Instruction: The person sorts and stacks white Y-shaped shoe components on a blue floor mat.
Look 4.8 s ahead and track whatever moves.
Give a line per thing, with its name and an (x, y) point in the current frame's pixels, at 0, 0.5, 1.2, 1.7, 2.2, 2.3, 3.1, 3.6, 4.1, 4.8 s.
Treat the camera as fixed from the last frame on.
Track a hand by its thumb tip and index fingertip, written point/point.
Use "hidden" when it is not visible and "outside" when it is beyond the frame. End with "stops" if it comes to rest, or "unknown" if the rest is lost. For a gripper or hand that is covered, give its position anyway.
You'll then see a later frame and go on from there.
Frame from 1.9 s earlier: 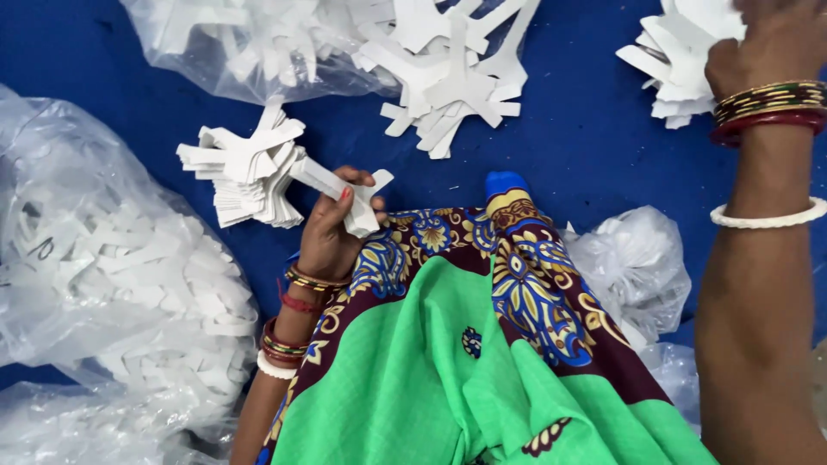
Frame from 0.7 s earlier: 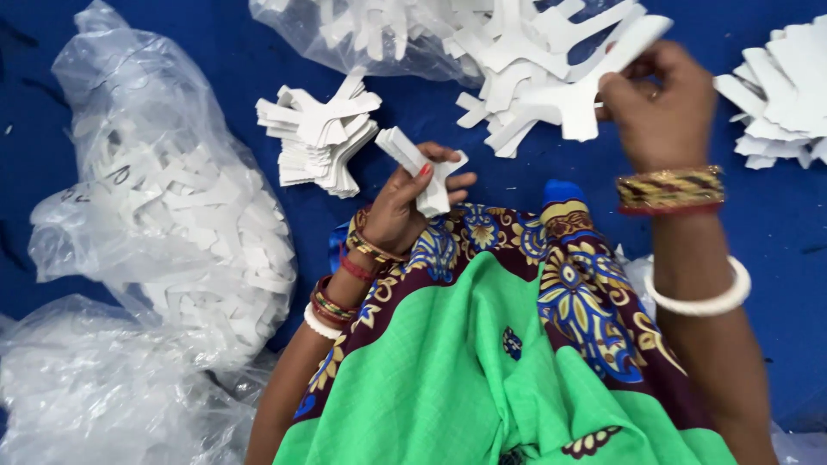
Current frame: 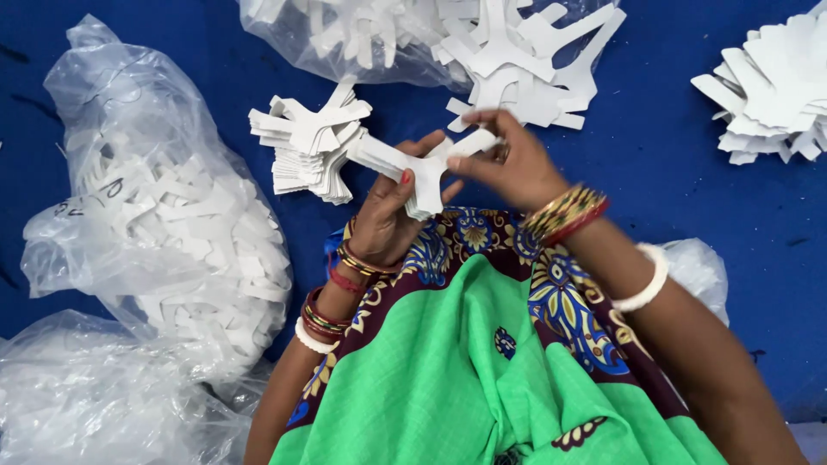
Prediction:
stack of white Y-shaped pieces: (421, 177) (423, 189) (419, 184) (418, 184) (408, 188) (409, 186) (409, 187) (413, 186) (416, 186) (423, 199)
white Y-shaped piece: hidden (501, 37) (734, 94) (734, 94) (734, 94) (734, 94) (734, 94) (734, 94) hidden hidden
white Y-shaped piece: hidden hidden (535, 126) (527, 127) outside hidden hidden hidden hidden hidden
white Y-shaped piece: hidden hidden (504, 91) (504, 91) (504, 91) (504, 91) (504, 100) (785, 79) hidden hidden
white Y-shaped piece: hidden hidden hidden hidden hidden hidden hidden (504, 91) (509, 89) (453, 193)
left hand: (409, 174)/(422, 143) (416, 183)/(427, 167) (410, 170)/(422, 159) (408, 172)/(419, 160) (398, 178)/(407, 165) (400, 178)/(408, 165) (401, 178)/(412, 166) (404, 175)/(415, 165) (407, 179)/(417, 166) (417, 183)/(440, 152)
right hand: (461, 150)/(469, 124) (483, 62)/(512, 37) (755, 89)/(774, 72) (511, 140)/(540, 126) (796, 99)/(817, 79) (765, 101)/(795, 88) (503, 114)/(512, 103) (743, 89)/(767, 65) (486, 106)/(507, 77) (455, 187)/(463, 186)

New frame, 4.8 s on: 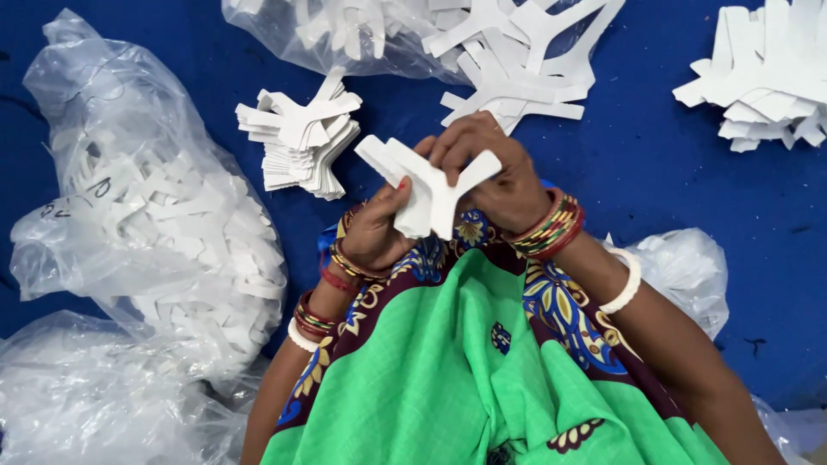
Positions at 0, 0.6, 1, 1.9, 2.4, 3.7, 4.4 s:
stack of white Y-shaped pieces: (416, 194) (405, 194) (397, 185) (409, 198) (404, 194) (400, 186) (407, 184)
white Y-shaped piece: (498, 85) (503, 87) (533, 92) (413, 193) hidden hidden hidden
white Y-shaped piece: hidden hidden hidden hidden (531, 90) (505, 88) (426, 158)
left hand: (409, 177)/(433, 145) (394, 179)/(409, 168) (401, 181)/(409, 167) (408, 193)/(426, 178) (399, 182)/(412, 176) (390, 172)/(409, 167) (398, 169)/(412, 133)
right hand: (447, 182)/(454, 181) (516, 102)/(523, 75) (528, 116)/(531, 99) (460, 175)/(460, 162) outside (514, 106)/(521, 72) (440, 160)/(438, 140)

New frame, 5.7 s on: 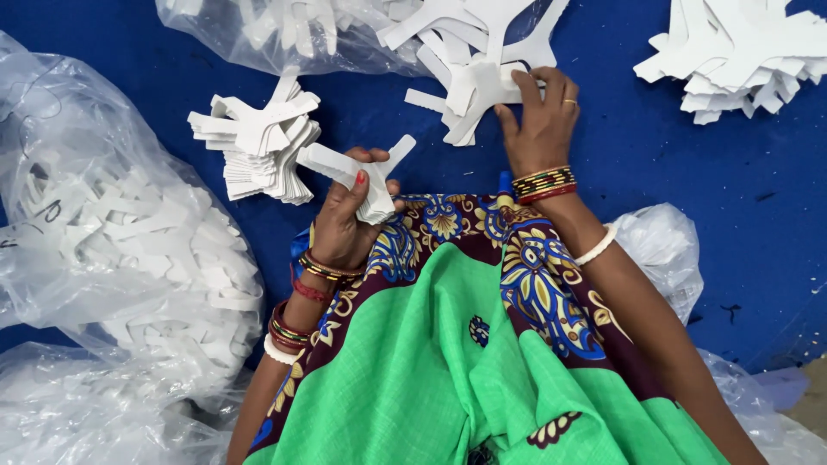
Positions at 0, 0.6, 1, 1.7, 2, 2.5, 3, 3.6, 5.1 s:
white Y-shaped piece: (488, 78) (493, 73) (487, 63) (761, 51) hidden hidden hidden hidden hidden
white Y-shaped piece: hidden hidden hidden (493, 86) (491, 85) (493, 85) (476, 94) (370, 177) hidden
left hand: (360, 174)/(368, 158) (365, 173)/(377, 158) (363, 175)/(374, 160) (364, 173)/(374, 157) (367, 175)/(376, 158) (369, 172)/(381, 156) (367, 173)/(384, 153) (368, 182)/(376, 161) (356, 179)/(364, 155)
right hand: (498, 105)/(519, 71) (526, 90)/(542, 37) (495, 74)/(483, 43) (760, 80)/outside (525, 92)/(537, 74) (484, 107)/(506, 124) (499, 118)/(499, 99) (446, 106)/(456, 99) (542, 56)/(563, 51)

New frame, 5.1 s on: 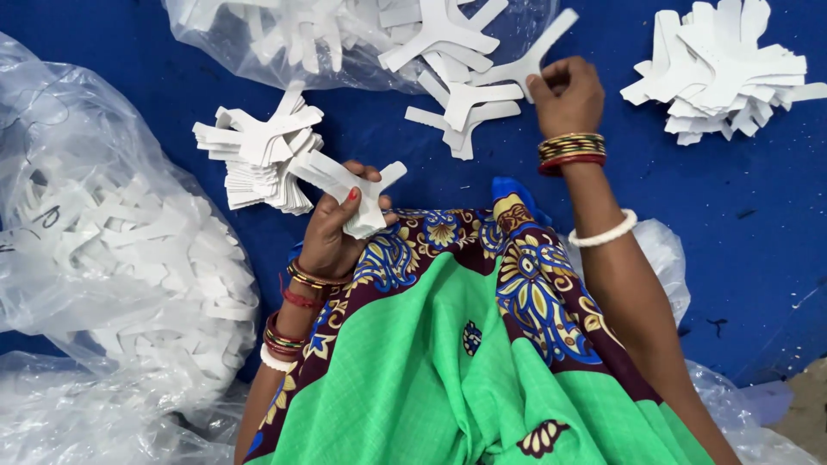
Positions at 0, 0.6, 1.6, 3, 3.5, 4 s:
stack of white Y-shaped pieces: (363, 198) (363, 181) (376, 196) (371, 202) (358, 198) (360, 202)
white Y-shaped piece: (527, 68) (367, 176) hidden hidden hidden hidden
white Y-shaped piece: (463, 97) (463, 97) (419, 180) (372, 198) hidden hidden
white Y-shaped piece: (456, 112) (456, 112) (456, 112) (710, 74) hidden hidden
white Y-shaped piece: (460, 127) (460, 127) (460, 127) (460, 127) (459, 134) (605, 80)
left hand: (353, 192)/(362, 169) (364, 181)/(367, 146) (372, 192)/(383, 172) (367, 198)/(368, 177) (360, 197)/(361, 176) (358, 199)/(359, 178)
right hand: (531, 78)/(551, 73) (376, 205)/(375, 188) (441, 176)/(438, 165) (682, 90)/(723, 75) (447, 145)/(447, 119) (617, 92)/(635, 60)

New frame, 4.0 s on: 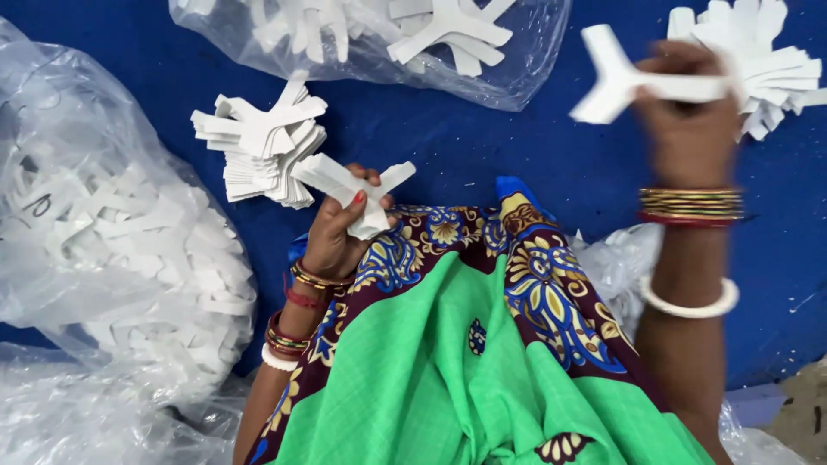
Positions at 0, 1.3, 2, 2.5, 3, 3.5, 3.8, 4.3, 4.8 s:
white Y-shaped piece: (447, 19) (485, 76) (733, 72) (711, 60) hidden hidden hidden hidden hidden
white Y-shaped piece: hidden hidden (486, 68) (477, 67) (482, 71) (490, 71) (507, 35) hidden hidden
white Y-shaped piece: hidden hidden hidden hidden hidden (506, 85) (506, 85) (516, 82) (531, 82)
right hand: (632, 96)/(653, 64) (499, 96)/(501, 72) (724, 89)/(745, 82) (467, 84)/(472, 61) (475, 78)/(489, 59) (508, 79)/(521, 55) (534, 35)/(538, 32) (525, 94)/(543, 71) (546, 92)/(562, 83)

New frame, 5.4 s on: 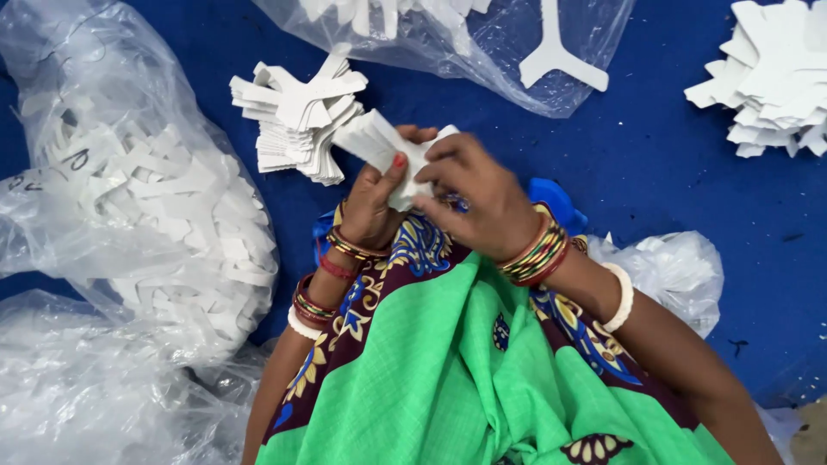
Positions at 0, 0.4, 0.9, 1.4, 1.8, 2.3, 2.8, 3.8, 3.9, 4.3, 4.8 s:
stack of white Y-shaped pieces: (404, 160) (390, 169) (399, 170) (399, 176) (387, 165) (378, 163) (398, 128) (362, 105) (373, 138) (388, 142) (397, 146)
white Y-shaped piece: (552, 54) (542, 61) outside hidden hidden hidden hidden hidden hidden hidden hidden
loose bunch of white Y-shaped pieces: hidden hidden hidden hidden outside outside (539, 13) (539, 37) (540, 39) (544, 45) (544, 45)
white Y-shaped piece: hidden hidden hidden hidden hidden hidden hidden hidden hidden (526, 63) (681, 73)
left hand: (399, 157)/(414, 128) (380, 159)/(396, 136) (394, 160)/(402, 142) (393, 166)/(401, 149) (383, 160)/(391, 143) (376, 159)/(383, 139) (410, 127)/(420, 105) (352, 97)/(358, 71) (360, 130)/(368, 106) (380, 137)/(392, 116) (391, 139)/(398, 119)
right hand: (423, 192)/(431, 170) (552, 84)/(574, 61) outside (713, 41)/(744, 11) outside (467, 8)/outside (509, 110)/(526, 69) (519, 139)/(542, 66) (529, 125)/(551, 64) (540, 80)/(545, 65) (676, 118)/(688, 104)

